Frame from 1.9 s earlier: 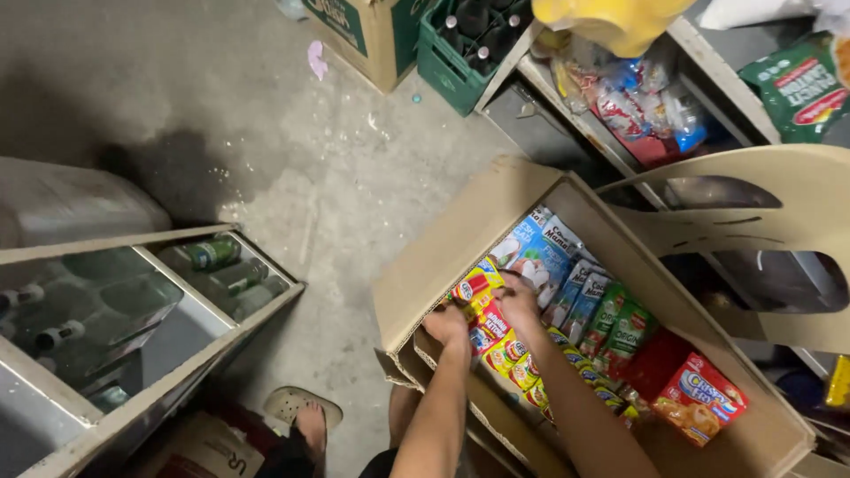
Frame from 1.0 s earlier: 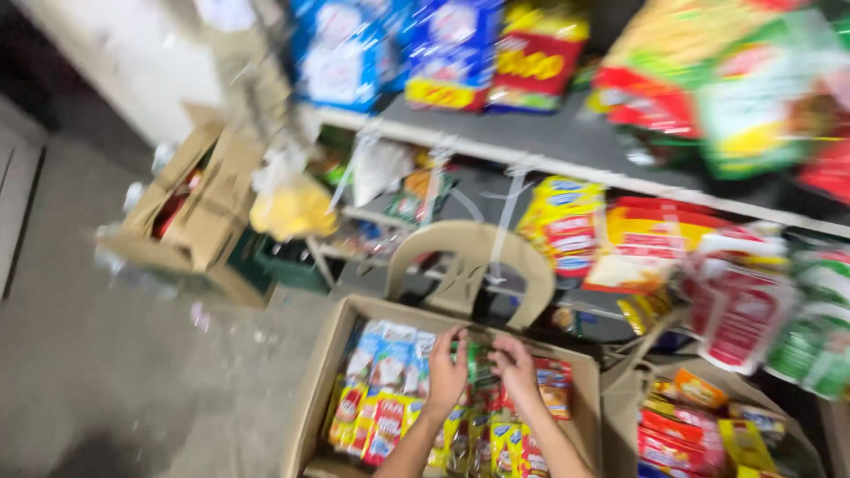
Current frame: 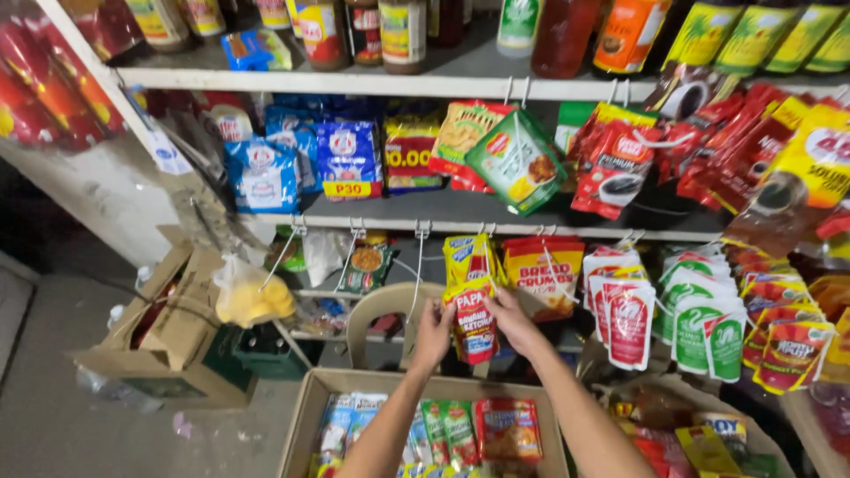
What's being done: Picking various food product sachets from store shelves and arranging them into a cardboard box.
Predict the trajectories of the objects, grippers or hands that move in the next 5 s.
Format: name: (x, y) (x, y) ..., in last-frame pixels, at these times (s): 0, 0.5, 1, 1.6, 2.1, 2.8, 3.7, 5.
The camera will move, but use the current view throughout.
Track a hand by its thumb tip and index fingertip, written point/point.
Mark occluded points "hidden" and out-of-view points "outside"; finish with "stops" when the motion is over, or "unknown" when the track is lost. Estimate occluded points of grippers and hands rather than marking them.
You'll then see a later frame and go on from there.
red Papa banana ketchup pouch: (474, 320) (477, 353) (426, 441) outside outside outside stops
yellow UFC ketchup pouch: (465, 259) (465, 259) (465, 259) (465, 259) (465, 259) (465, 259) (482, 269) (455, 345)
left hand: (453, 306)/(450, 309) (451, 328)/(450, 331) (402, 415)/(403, 419) outside outside (439, 394)/(432, 371) (484, 280)/(461, 259) (462, 381)/(459, 361)
right hand: (484, 301)/(484, 291) (479, 378)/(475, 345) outside/(427, 427) outside outside (468, 424)/(474, 406) (489, 279)/(500, 251) (464, 366)/(461, 354)

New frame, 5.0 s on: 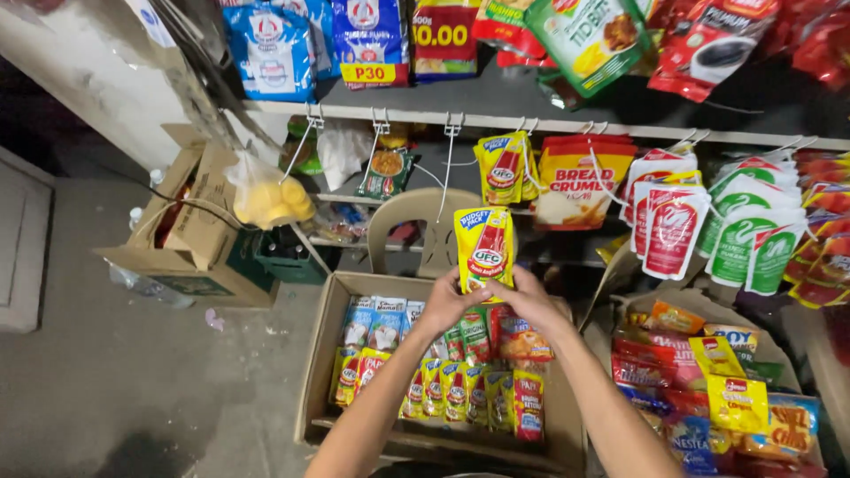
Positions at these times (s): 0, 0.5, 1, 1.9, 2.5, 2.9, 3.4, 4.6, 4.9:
yellow UFC ketchup pouch: (485, 254) (428, 381) (399, 389) hidden hidden hidden (396, 383) stops
yellow UFC ketchup pouch: (502, 169) (502, 169) (501, 172) (498, 177) (510, 222) (516, 245) (474, 314) (421, 381) (421, 381)
left hand: (488, 292)/(485, 272) (429, 409)/(425, 392) (388, 413)/(385, 401) (509, 210)/(471, 171) (524, 234)/(509, 213) (512, 267)/(500, 242) (479, 348)/(464, 312) (407, 409)/(396, 384) (431, 370)/(421, 343)
right hand: (491, 276)/(487, 264) (425, 404)/(425, 403) (401, 422)/(405, 409) (509, 209)/(525, 184) (522, 227)/(515, 216) (528, 253)/(518, 243) (481, 347)/(494, 310) (460, 428)/(464, 418) (495, 395)/(499, 383)

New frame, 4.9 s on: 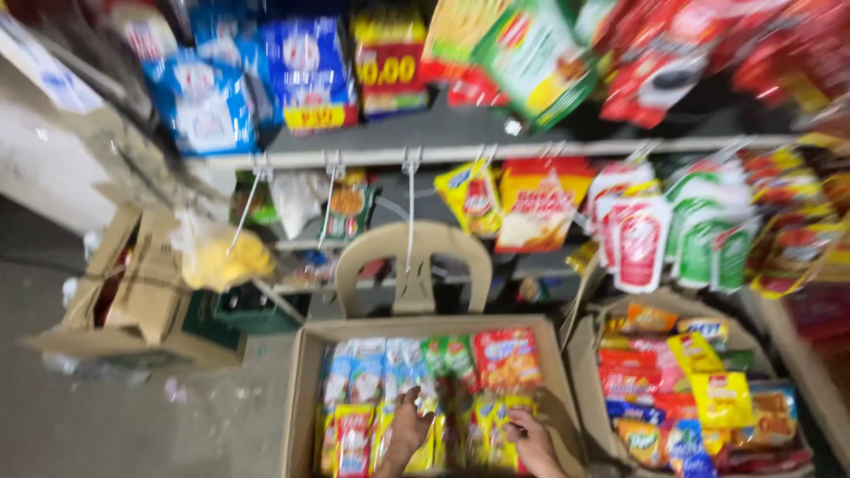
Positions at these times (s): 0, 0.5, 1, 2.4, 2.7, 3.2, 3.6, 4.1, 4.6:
yellow UFC ketchup pouch: (471, 198) (480, 185) (471, 179) (478, 402) (473, 440) (450, 421) stops
left hand: (431, 409)/(416, 381) (485, 220)/(453, 191) (481, 205)/(459, 186) (490, 446)/(487, 414) outside/(474, 446) (454, 457)/(442, 427) (447, 434)/(424, 408) (482, 273)/(458, 246) (491, 215)/(463, 185)
right hand: (503, 424)/(505, 410) (505, 210)/(509, 182) (489, 192)/(494, 165) (486, 428)/(479, 410) (476, 467)/(473, 453) (462, 452)/(467, 432) (487, 451)/(487, 439) (508, 275)/(510, 254) (489, 211)/(502, 173)

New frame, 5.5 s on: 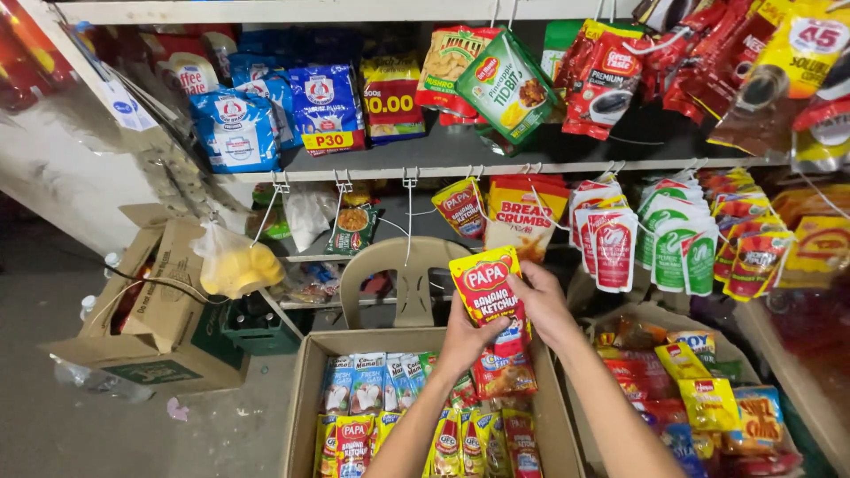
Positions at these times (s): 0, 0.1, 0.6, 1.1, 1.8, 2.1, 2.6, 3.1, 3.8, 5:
red Papa banana ketchup pouch: (491, 303) (497, 322) (488, 408) (484, 438) (478, 431) stops
red Papa banana ketchup pouch: (461, 208) (461, 208) (461, 208) (461, 208) (461, 208) (461, 208) (465, 208) (460, 232) (516, 279) (499, 444)
left hand: (508, 321)/(486, 287) (508, 351)/(494, 322) (500, 448)/(496, 426) outside/(484, 452) (467, 472)/(442, 447) (443, 412)/(422, 390) (460, 246)/(431, 223) (457, 239)/(443, 234) (484, 289)/(470, 275) (496, 471)/(481, 433)
right hand: (509, 275)/(502, 268) (514, 299)/(507, 293) (501, 435)/(495, 427) outside/(488, 461) outside/(490, 470) (489, 405)/(488, 390) (470, 233)/(483, 202) (471, 239)/(477, 223) (500, 278)/(496, 272) outside/(510, 475)

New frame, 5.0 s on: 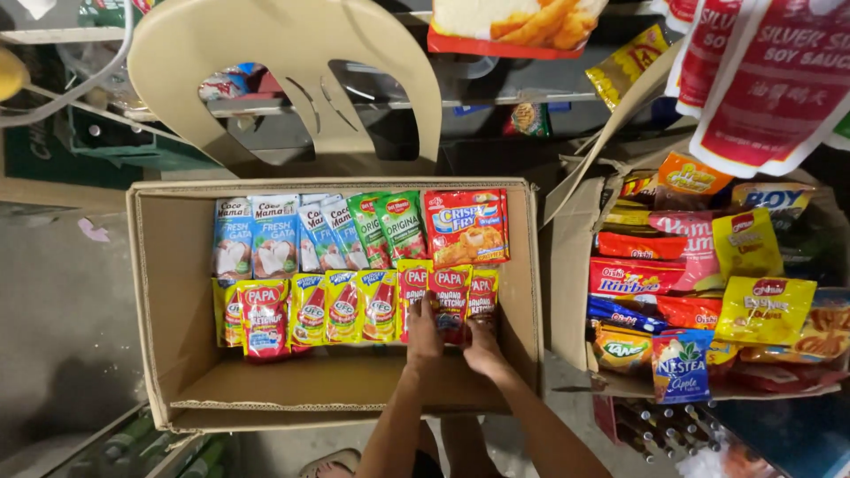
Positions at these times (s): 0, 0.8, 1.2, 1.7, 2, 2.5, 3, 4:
red Papa banana ketchup pouch: (450, 303) outside outside outside outside outside outside hidden
yellow UFC ketchup pouch: outside outside outside outside outside (404, 106) (448, 269) (460, 284)
white wire display hook: outside outside outside outside outside (525, 39) (538, 251) (536, 333)
left hand: (442, 331)/(429, 290) (364, 101)/(340, 50) outside outside outside outside (435, 250)/(454, 237) (474, 279)/(465, 264)
right hand: (465, 343)/(464, 319) (426, 124)/(428, 89) outside outside outside (507, 43)/outside (503, 159)/(479, 158) (546, 272)/(548, 259)

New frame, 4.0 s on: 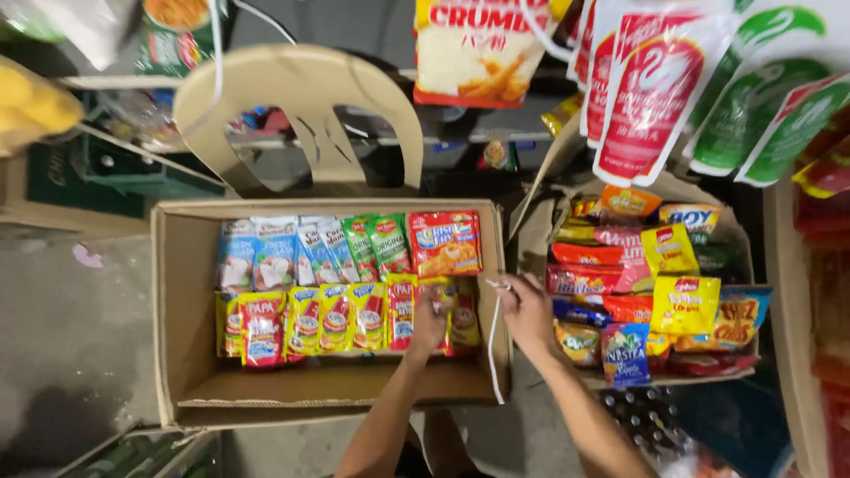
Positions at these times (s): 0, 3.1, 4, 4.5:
white wire display hook: (495, 335) outside stops
red Silver Swan soy sauce pouch: (653, 90) (653, 90) (658, 78) (776, 153)
left hand: (448, 297)/(440, 284) (454, 293)/(455, 282) (617, 154)/(591, 105) (771, 209)/(722, 162)
right hand: (501, 285)/(503, 274) (529, 307)/(521, 287) (637, 127)/(647, 114) (758, 158)/(707, 150)

